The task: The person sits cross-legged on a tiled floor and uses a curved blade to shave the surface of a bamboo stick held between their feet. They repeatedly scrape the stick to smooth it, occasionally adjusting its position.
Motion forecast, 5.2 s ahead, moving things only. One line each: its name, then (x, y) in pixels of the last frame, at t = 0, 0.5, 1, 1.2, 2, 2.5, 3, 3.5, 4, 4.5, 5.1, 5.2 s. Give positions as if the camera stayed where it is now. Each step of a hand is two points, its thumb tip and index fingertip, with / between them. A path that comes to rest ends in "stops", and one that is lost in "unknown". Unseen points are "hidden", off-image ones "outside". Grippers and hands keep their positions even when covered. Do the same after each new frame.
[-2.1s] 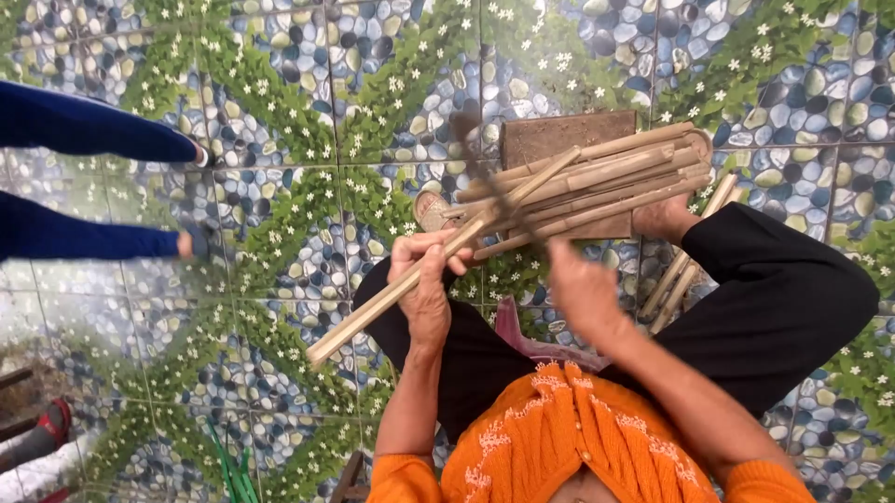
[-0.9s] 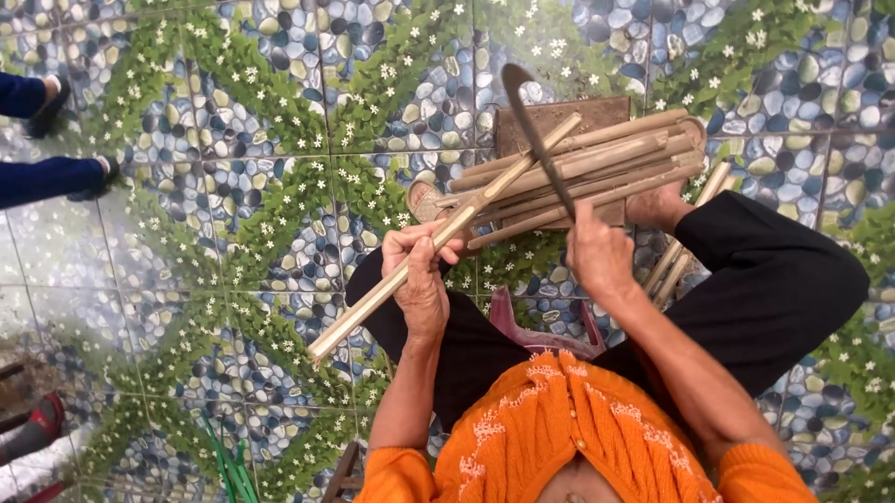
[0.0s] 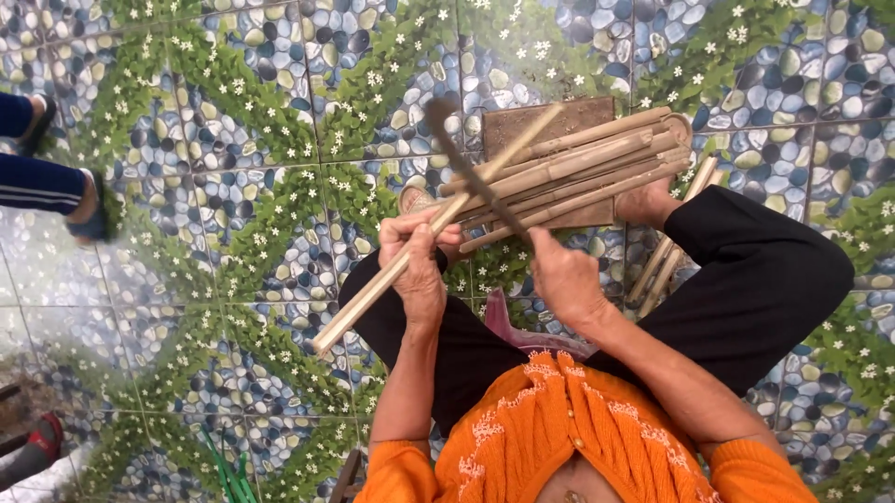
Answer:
split bamboo stick: (438, 226) (422, 235) (392, 254) (432, 227) (462, 208) (455, 238) (467, 261) (454, 248) (463, 226) (468, 246) (499, 202) (507, 202)
curved blade with long handle: (512, 222) (564, 194) (634, 164) (641, 162) (534, 216) (579, 183) (608, 168) (608, 171) (569, 202) (636, 201) (572, 233) (581, 231)
left hand: (422, 222)/(421, 226) (409, 227)/(411, 232) (400, 249)/(385, 252) (453, 209)/(452, 213) (454, 209)/(459, 197) (439, 256)/(443, 247) (455, 286)/(460, 282) (419, 273)/(424, 269) (420, 254)/(426, 251) (463, 238)/(467, 232) (540, 218)/(537, 219) (543, 226)/(553, 232)
right hand: (540, 259)/(537, 237) (565, 233)/(570, 217) (624, 192)/(632, 184) (633, 188)/(633, 184) (541, 245)/(540, 236) (578, 224)/(585, 205) (603, 202)/(610, 196) (608, 210)/(613, 195) (585, 237)/(583, 231) (606, 225)/(597, 212) (549, 277)/(552, 266) (560, 261)/(560, 255)

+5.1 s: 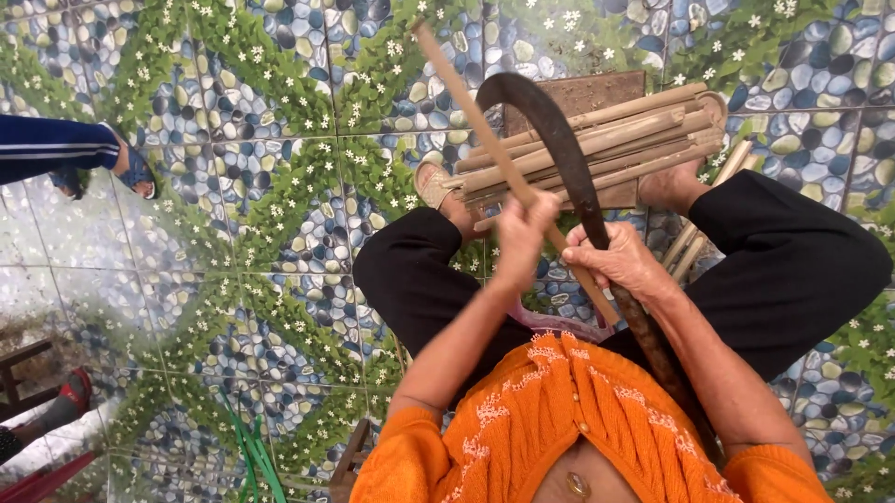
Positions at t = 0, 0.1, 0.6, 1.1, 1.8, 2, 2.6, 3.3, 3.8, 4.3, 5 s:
split bamboo stick: (515, 179) (523, 179) (515, 205) (501, 191) (484, 176) (480, 173) (485, 191) (481, 195) (479, 177) (464, 177) (479, 177)
curved blade with long handle: (590, 212) (600, 210) (592, 198) (560, 205) (547, 194) (534, 195) (559, 175) (529, 204) (530, 203) (575, 168) (632, 153)
left hand: (557, 196)/(554, 197) (559, 204)/(570, 211) (516, 215)/(524, 203) (493, 227)/(489, 192) (469, 189)/(477, 184) (467, 187)/(473, 179) (458, 223)/(472, 213) (465, 248)/(492, 249) (448, 211)/(465, 194) (405, 218)/(418, 196) (475, 195)/(487, 181)
right hand: (564, 258)/(567, 246) (576, 242)/(576, 235) (583, 233)/(577, 228) (565, 231)/(562, 227) (550, 225)/(553, 217) (543, 232)/(547, 224) (568, 213)/(571, 203) (548, 240)/(547, 224) (547, 241)/(547, 217) (573, 211)/(578, 203) (618, 178)/(626, 174)

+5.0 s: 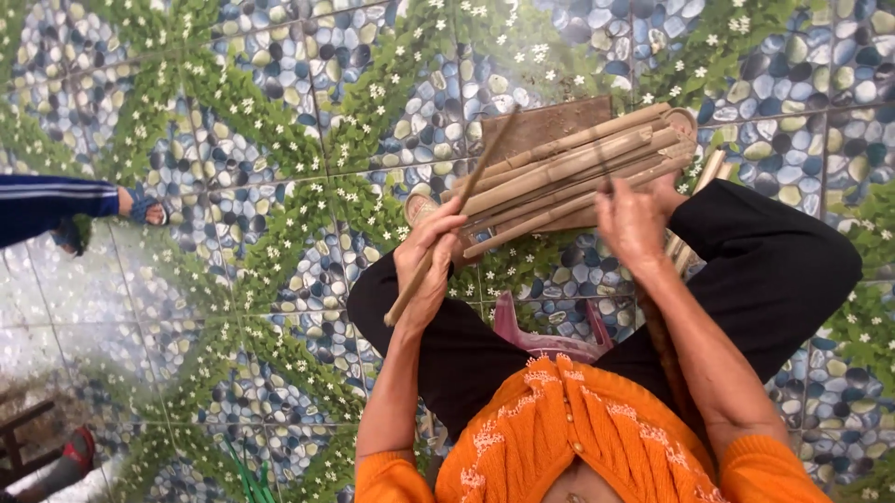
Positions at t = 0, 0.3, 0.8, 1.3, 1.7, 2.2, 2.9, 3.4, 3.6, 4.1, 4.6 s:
split bamboo stick: (456, 212) (469, 210) (456, 212) (460, 214) (445, 242) (461, 217) (452, 233) (450, 219) (446, 232) (441, 202) (458, 210)
curved blade with long handle: (606, 175) (542, 211) (500, 246) (524, 210) (586, 172) (526, 208) (580, 184) (519, 217) (583, 174) (529, 198) (503, 229)
left hand: (454, 230)/(464, 216) (481, 227)/(488, 220) (433, 225)/(447, 213) (432, 241)/(449, 219) (419, 275)/(434, 244) (432, 259)/(444, 230) (418, 271)/(433, 245) (425, 246)/(438, 222) (420, 253)/(435, 231) (409, 227)/(422, 207) (435, 238)/(448, 218)
right hand: (595, 200)/(603, 194) (541, 241)/(549, 232) (527, 274)/(522, 251) (542, 247)/(542, 236) (589, 209)/(598, 203) (547, 249)/(546, 225) (583, 220)/(589, 209) (540, 255)/(542, 242) (584, 208)/(593, 204) (544, 238)/(546, 222) (525, 264)/(522, 241)

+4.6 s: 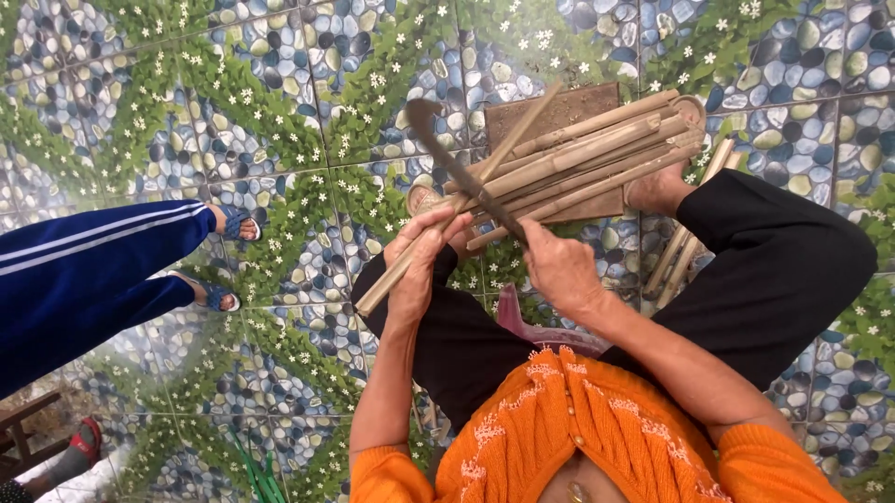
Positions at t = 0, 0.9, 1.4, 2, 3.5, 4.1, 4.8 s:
split bamboo stick: (460, 201) (445, 236) (454, 223) (482, 205) (445, 193) (456, 198) (454, 180)
curved blade with long handle: (506, 221) (580, 164) (516, 207) (544, 191) (490, 234) (508, 215) (548, 188)
left hand: (437, 230)/(450, 209) (428, 275)/(450, 279) (444, 258)/(468, 265) (478, 240)/(499, 233) (420, 205)/(427, 199) (433, 206)/(444, 203) (432, 195)/(432, 183)
right hand: (529, 256)/(525, 233) (581, 200)/(590, 189) (532, 243)/(533, 227) (546, 221)/(549, 213) (505, 261)/(507, 240) (517, 241)/(519, 220) (561, 218)/(548, 207)

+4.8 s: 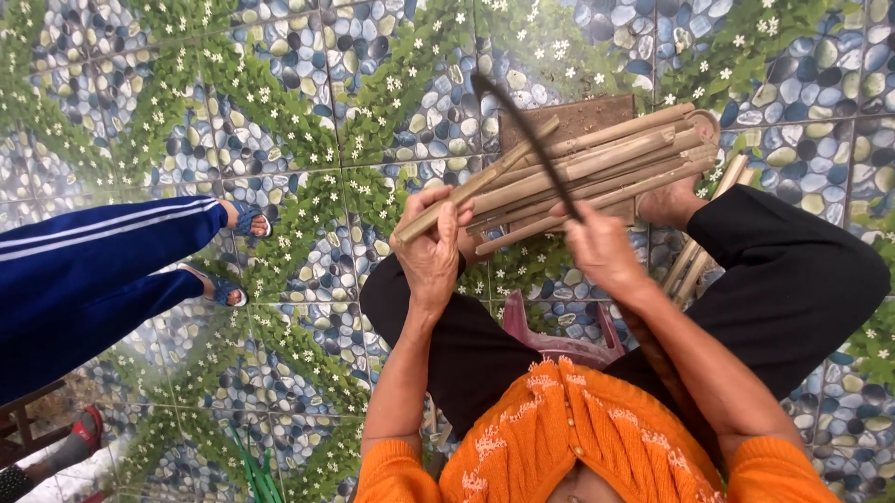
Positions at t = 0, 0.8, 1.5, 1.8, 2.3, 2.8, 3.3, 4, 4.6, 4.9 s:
split bamboo stick: (473, 184) (479, 183) (488, 183) (493, 180) (498, 178) (497, 177) (497, 174) (496, 175) (487, 180) (489, 181)
curved blade with long handle: (564, 196) (536, 215) (537, 204) (541, 206) (545, 204) (550, 198) (561, 190) (552, 203) (554, 199) (548, 215)
left hand: (450, 198)/(451, 186) (459, 211)/(447, 198) (470, 211)/(458, 203) (476, 210)/(466, 198) (488, 208)/(475, 194) (485, 202)/(474, 191) (485, 202)/(472, 191) (485, 201)/(471, 192) stops
right hand: (575, 226)/(562, 214) (551, 250)/(546, 232) (554, 237)/(548, 217) (558, 242)/(551, 219) (553, 245)/(550, 216) (557, 232)/(551, 213) (566, 223)/(561, 207) (563, 240)/(557, 222) (563, 238)/(560, 218) (563, 252)/(557, 230)

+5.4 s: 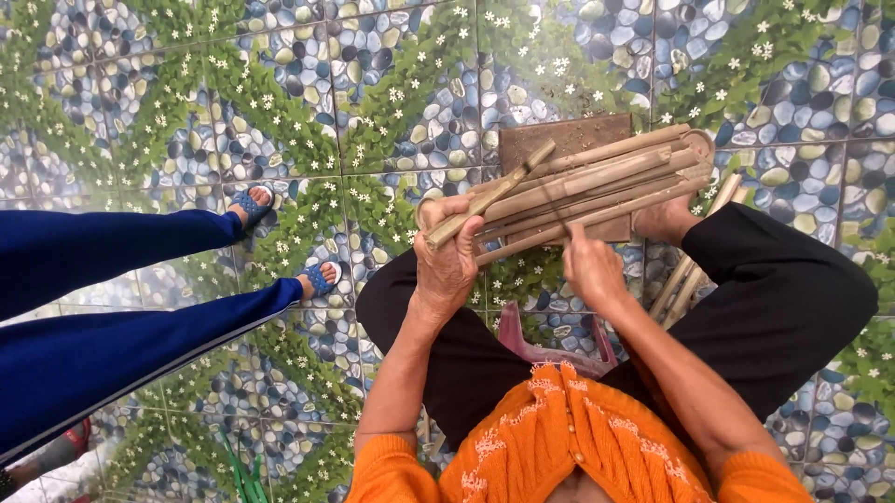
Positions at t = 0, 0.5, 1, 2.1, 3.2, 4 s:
split bamboo stick: (491, 194) (479, 192) (476, 192) (455, 214) (436, 245) (427, 242)
curved blade with long handle: (558, 214) (554, 205) (541, 207) (517, 218) (561, 186) (624, 168)
left hand: (475, 216)/(461, 205) (467, 208)/(452, 199) (458, 208)/(446, 198) (453, 198)/(467, 190) (420, 246)/(440, 243) (419, 247)/(430, 227)
right hand: (562, 251)/(565, 239) (556, 242)/(553, 228) (550, 241)/(547, 222) (541, 256)/(536, 220) (572, 228)/(569, 198) (630, 186)/(604, 184)

